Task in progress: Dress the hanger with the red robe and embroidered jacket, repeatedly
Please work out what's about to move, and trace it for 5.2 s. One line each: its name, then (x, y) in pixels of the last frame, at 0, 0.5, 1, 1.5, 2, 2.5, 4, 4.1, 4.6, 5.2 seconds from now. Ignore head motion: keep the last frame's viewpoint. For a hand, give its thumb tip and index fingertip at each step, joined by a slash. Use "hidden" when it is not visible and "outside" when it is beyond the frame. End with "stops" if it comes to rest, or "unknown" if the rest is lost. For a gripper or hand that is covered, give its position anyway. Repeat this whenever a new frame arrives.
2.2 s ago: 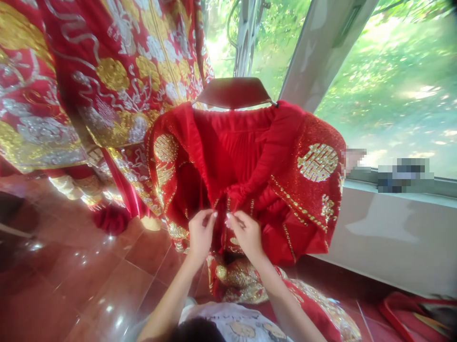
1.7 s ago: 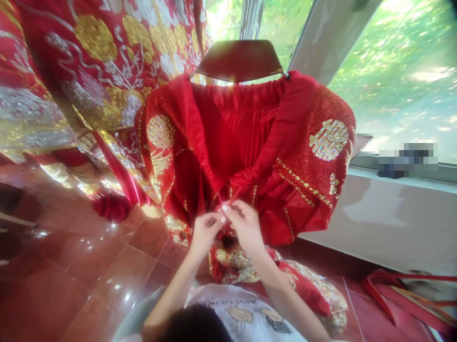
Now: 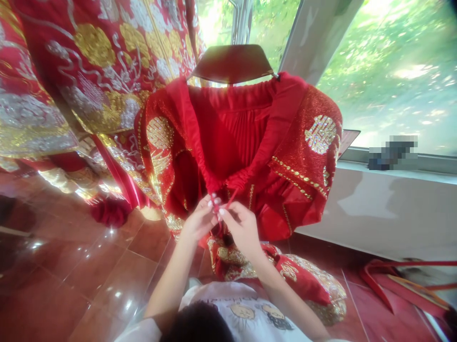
left hand: (215, 203)/(213, 198) (218, 207)/(212, 206) (213, 209)/(211, 208) (191, 206)/(200, 218) (195, 218)/(198, 223) (225, 199)/(228, 206) (205, 151)/(212, 152) (210, 149)/(216, 151) (180, 96)/(174, 95) (192, 86)/(197, 93)
right hand: (221, 210)/(220, 214) (222, 209)/(222, 213) (223, 209)/(223, 213) (224, 210)/(223, 214) (228, 208)/(229, 213) (227, 207)/(226, 213) (252, 138)/(240, 144) (253, 136)/(238, 141) (289, 96)/(301, 93) (233, 100)/(229, 111)

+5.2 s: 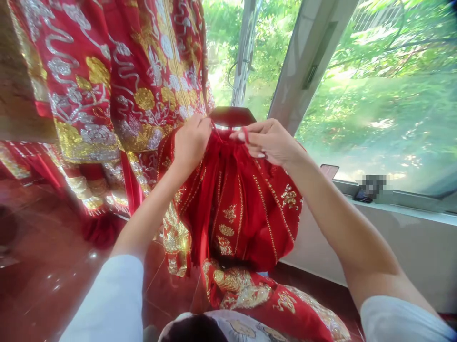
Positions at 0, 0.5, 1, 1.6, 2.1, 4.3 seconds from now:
red jacket with gold embroidery: (174, 204) (174, 204) (174, 204) (174, 204) (174, 204) (167, 167)
left hand: (208, 127)/(210, 131) (227, 144)/(227, 145) (210, 150)/(214, 150) (216, 148)/(214, 144) (219, 152)/(215, 150) (203, 122)/(189, 136)
right hand: (234, 139)/(231, 144) (232, 142)/(225, 146) (245, 149)/(250, 155) (244, 153)/(252, 152) (247, 146)/(253, 146) (269, 121)/(272, 132)

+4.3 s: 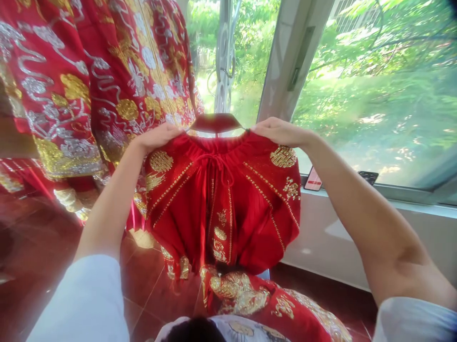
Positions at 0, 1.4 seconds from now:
red pleated robe with drawstring: (225, 201) (226, 186)
left hand: (186, 130)/(174, 144) (206, 267)/(216, 255)
right hand: (250, 127)/(255, 137) (248, 296)/(232, 260)

